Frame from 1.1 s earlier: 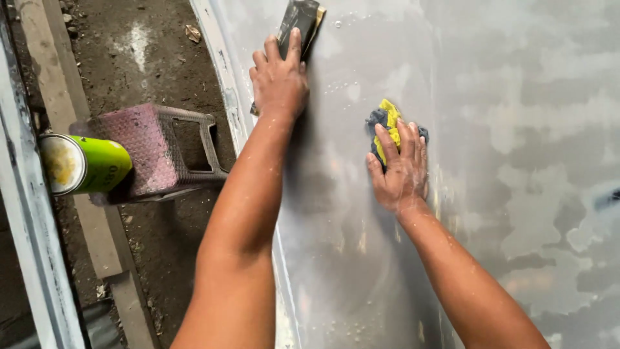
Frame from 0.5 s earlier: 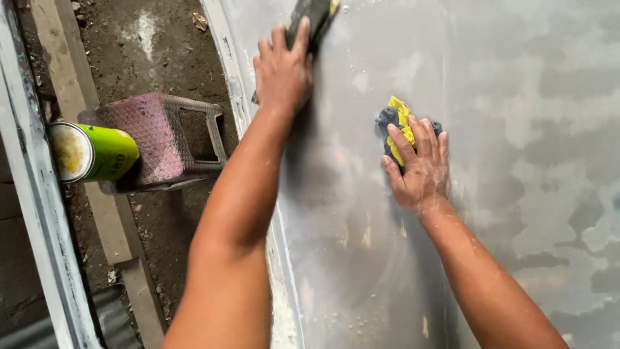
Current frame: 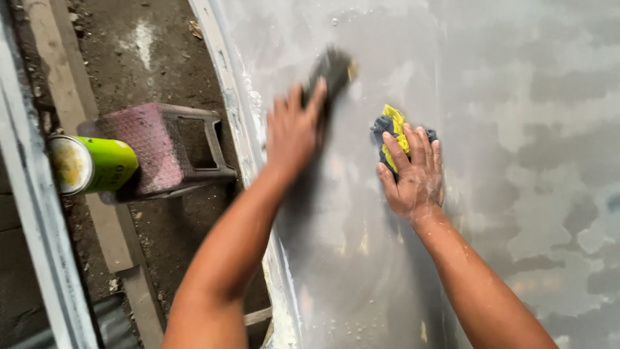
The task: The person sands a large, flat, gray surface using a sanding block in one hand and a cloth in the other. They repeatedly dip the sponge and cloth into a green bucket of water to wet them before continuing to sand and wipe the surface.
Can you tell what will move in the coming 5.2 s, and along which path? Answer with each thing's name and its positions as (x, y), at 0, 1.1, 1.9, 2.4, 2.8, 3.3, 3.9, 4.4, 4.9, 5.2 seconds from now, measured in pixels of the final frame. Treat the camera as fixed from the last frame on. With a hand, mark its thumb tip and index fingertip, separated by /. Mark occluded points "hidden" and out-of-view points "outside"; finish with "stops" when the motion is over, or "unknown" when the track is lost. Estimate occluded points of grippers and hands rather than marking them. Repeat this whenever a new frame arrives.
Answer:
dark sanding block: (308, 104) (312, 186) (279, 91) (271, 158) (254, 84) (252, 51) (292, 41) (348, 97) (361, 175) (386, 38)
yellow and gray cloth: (398, 139) (405, 138) (405, 137) (405, 136) (405, 137) (404, 134) (405, 138) (416, 141) (424, 173) (427, 198)
left hand: (316, 121)/(321, 81) (310, 197)/(327, 166) (288, 111)/(287, 72) (282, 166)/(281, 135) (268, 101)/(257, 65) (266, 66)/(256, 30) (305, 48)/(299, 8) (349, 115)/(366, 77) (361, 186)/(383, 154) (390, 45)/(406, 3)
right hand: (381, 168)/(386, 135) (386, 165)/(392, 134) (386, 164)/(393, 133) (386, 163)/(393, 132) (386, 163)/(393, 132) (386, 162)/(394, 131) (386, 164)/(393, 133) (397, 164)/(405, 139) (412, 192)/(414, 170) (416, 219)/(422, 197)

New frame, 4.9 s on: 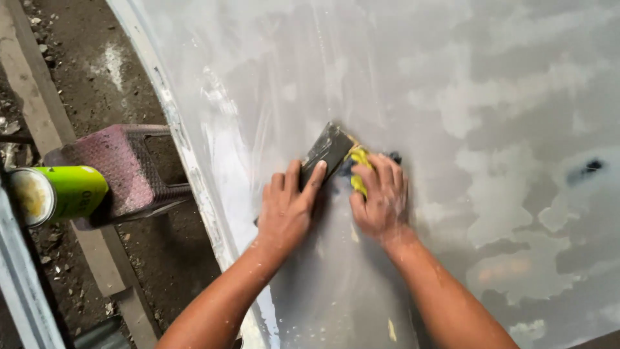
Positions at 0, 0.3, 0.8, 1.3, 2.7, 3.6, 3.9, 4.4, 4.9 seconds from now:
dark sanding block: (304, 178) (317, 37) (334, 104) (331, 213) (318, 166) (282, 49) (332, 179) (337, 104) (330, 34)
yellow and gray cloth: (368, 170) (375, 194) (378, 194) (389, 220) (394, 191) stops
left hand: (307, 190)/(321, 155) (322, 43)/outside (328, 121)/(349, 84) (325, 228)/(347, 194) (313, 182)/(333, 147) (300, 55)/(291, 16) (328, 195)/(349, 158) (330, 121)/(352, 79) (339, 42)/(349, 7)
right hand: (359, 190)/(357, 167) (367, 217)/(369, 194) (374, 218)/(373, 197) (386, 239)/(381, 220) (381, 210)/(387, 189) stops

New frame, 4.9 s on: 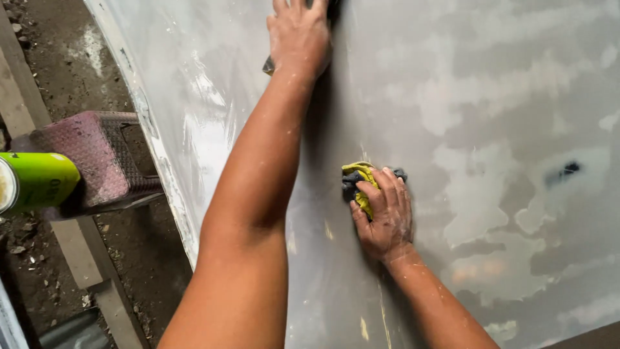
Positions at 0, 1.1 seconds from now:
dark sanding block: (304, 21) (292, 176)
left hand: (314, 30)/outside (284, 194)/(308, 159)

